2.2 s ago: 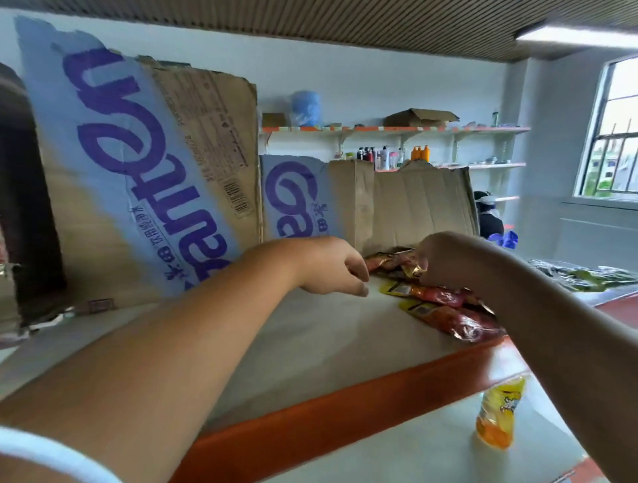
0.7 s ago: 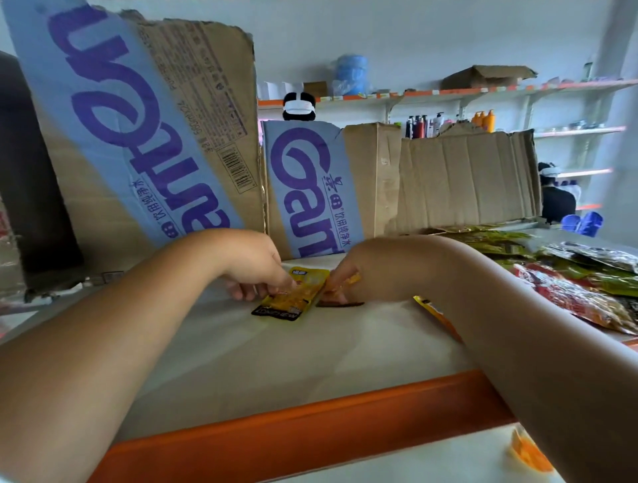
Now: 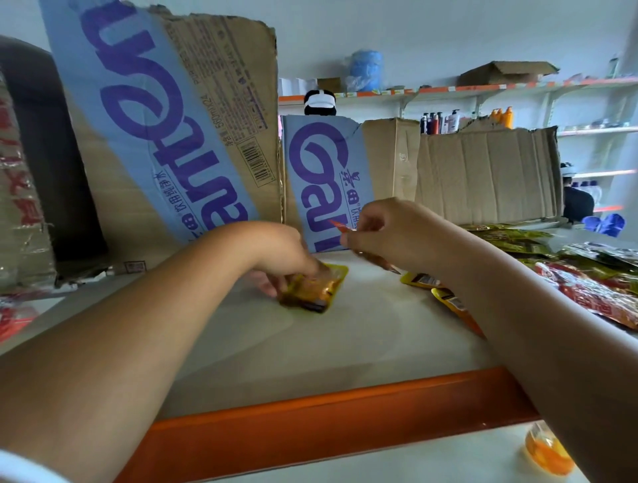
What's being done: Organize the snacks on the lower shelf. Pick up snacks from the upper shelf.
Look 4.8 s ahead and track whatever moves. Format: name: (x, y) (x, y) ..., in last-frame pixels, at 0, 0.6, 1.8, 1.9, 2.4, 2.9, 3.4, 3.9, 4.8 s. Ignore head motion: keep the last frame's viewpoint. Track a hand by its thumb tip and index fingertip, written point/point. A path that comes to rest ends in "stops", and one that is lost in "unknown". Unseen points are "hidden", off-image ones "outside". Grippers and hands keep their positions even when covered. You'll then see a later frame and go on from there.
yellow Konchew snack packet: (314, 289) (337, 297) outside outside outside outside outside outside outside
red Konchew snack packet: (367, 252) (282, 285) outside outside outside outside outside outside outside
left hand: (321, 270)/(301, 276) (313, 266)/(294, 259) outside outside outside outside outside outside outside
right hand: (337, 238)/(358, 246) (345, 285)/(325, 293) outside outside outside outside outside outside outside

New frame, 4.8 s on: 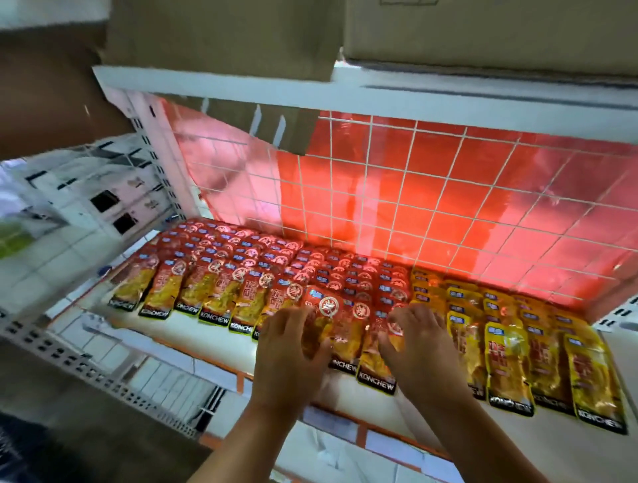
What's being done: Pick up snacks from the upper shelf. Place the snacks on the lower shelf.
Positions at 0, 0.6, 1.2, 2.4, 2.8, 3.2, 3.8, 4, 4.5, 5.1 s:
red Konchew snack packet: (317, 317) (193, 281) (197, 279) (185, 297) stops
left hand: (327, 340)/(310, 311) (200, 304)/(184, 282) (205, 307)/(188, 284) (370, 268)/(354, 214) unknown
right hand: (380, 334)/(388, 321) (268, 316)/(276, 302) (277, 327)/(286, 316) (384, 281)/(408, 233) unknown

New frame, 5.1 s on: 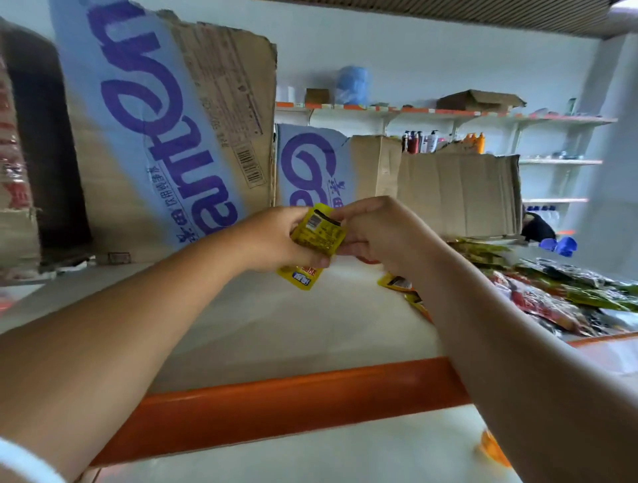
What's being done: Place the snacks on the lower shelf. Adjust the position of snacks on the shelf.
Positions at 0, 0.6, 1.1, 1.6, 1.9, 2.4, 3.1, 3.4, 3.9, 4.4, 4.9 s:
yellow Konchew snack packet: (311, 244) (276, 287) (278, 298) (263, 293) (262, 291) (259, 296) (42, 348) outside outside outside outside
red Konchew snack packet: hidden (403, 267) (348, 241) (353, 291) (351, 291) (347, 292) (183, 335) outside outside outside outside
left hand: (328, 267)/(331, 236) (248, 290)/(287, 299) (291, 276)/(297, 278) (291, 300)/(293, 275) (283, 299)/(287, 276) (277, 308)/(285, 286) (80, 357)/(98, 333) outside outside outside outside
right hand: (341, 226)/(325, 220) (398, 277)/(393, 267) (376, 204)/(366, 213) (358, 274)/(367, 271) (330, 294)/(333, 294) (339, 311)/(337, 290) (183, 344)/(177, 327) outside outside outside outside

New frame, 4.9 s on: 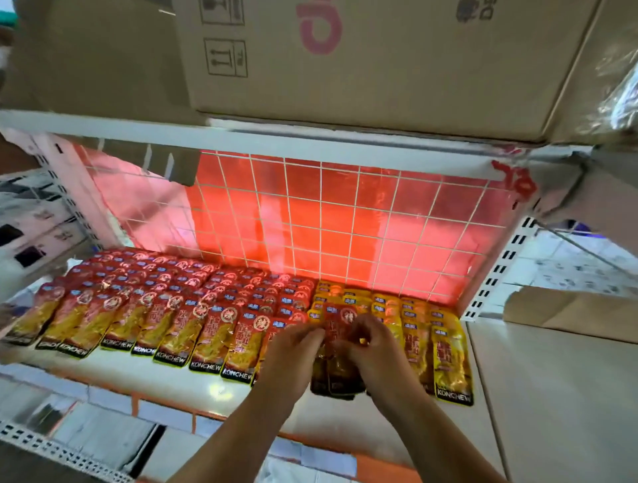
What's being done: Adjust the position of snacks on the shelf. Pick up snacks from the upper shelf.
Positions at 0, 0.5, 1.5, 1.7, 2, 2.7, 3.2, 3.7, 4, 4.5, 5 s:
yellow Konchew snack packet: (319, 359) (336, 369) (420, 356) (418, 356) (421, 364) (421, 364) (421, 364) (421, 364) (421, 364) (421, 364) hidden
red Konchew snack packet: (344, 349) (263, 348) (285, 376) (285, 374) (284, 369) (190, 332) (104, 318) (104, 315) (98, 317) (86, 320) (27, 359)
left hand: (323, 331)/(338, 339) (277, 333)/(275, 340) (282, 374)/(280, 372) (282, 371)/(281, 369) (283, 362)/(282, 363) (215, 363)/(192, 332) (121, 347)/(105, 323) (132, 349)/(116, 327) (132, 349)/(114, 326) (121, 342)/(115, 322) (223, 300)/(216, 245)
right hand: (330, 340)/(341, 335) (336, 362)/(334, 351) (397, 354)/(424, 351) (394, 353)/(424, 350) (355, 351)/(357, 349) (206, 342)/(208, 340) (167, 344)/(165, 345) (169, 342)/(166, 345) (165, 343)/(161, 347) (182, 347)/(176, 350) (220, 307)/(256, 245)

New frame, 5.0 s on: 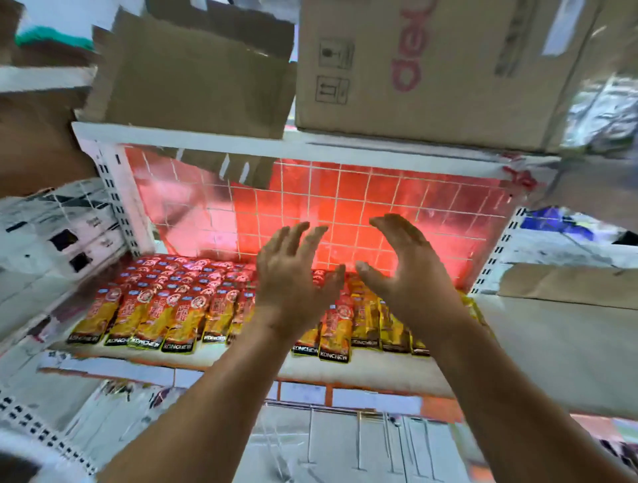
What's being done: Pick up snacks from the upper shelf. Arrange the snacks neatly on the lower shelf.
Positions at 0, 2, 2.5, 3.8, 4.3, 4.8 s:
left hand: (340, 265)/(323, 228) outside outside outside outside outside
right hand: (357, 264)/(367, 222) outside outside outside outside outside

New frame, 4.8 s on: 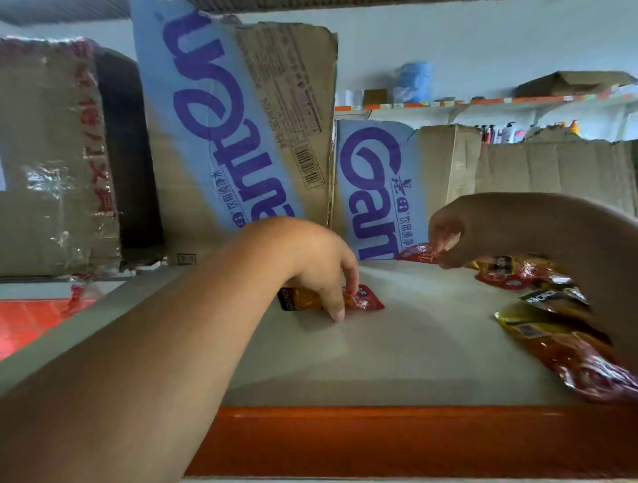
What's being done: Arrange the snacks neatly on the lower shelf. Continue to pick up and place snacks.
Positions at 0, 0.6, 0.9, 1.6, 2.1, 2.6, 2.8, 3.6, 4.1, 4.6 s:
red Konchew snack packet: (331, 298) (108, 336) outside outside outside outside outside outside outside outside
red Konchew snack packet: (454, 259) (218, 335) (6, 336) outside outside outside outside outside outside outside
left hand: (346, 318)/(358, 290) (101, 362)/(128, 323) outside outside outside outside outside outside outside outside
right hand: (432, 268)/(434, 256) (195, 347)/(201, 327) outside/(1, 342) outside outside outside outside outside outside outside

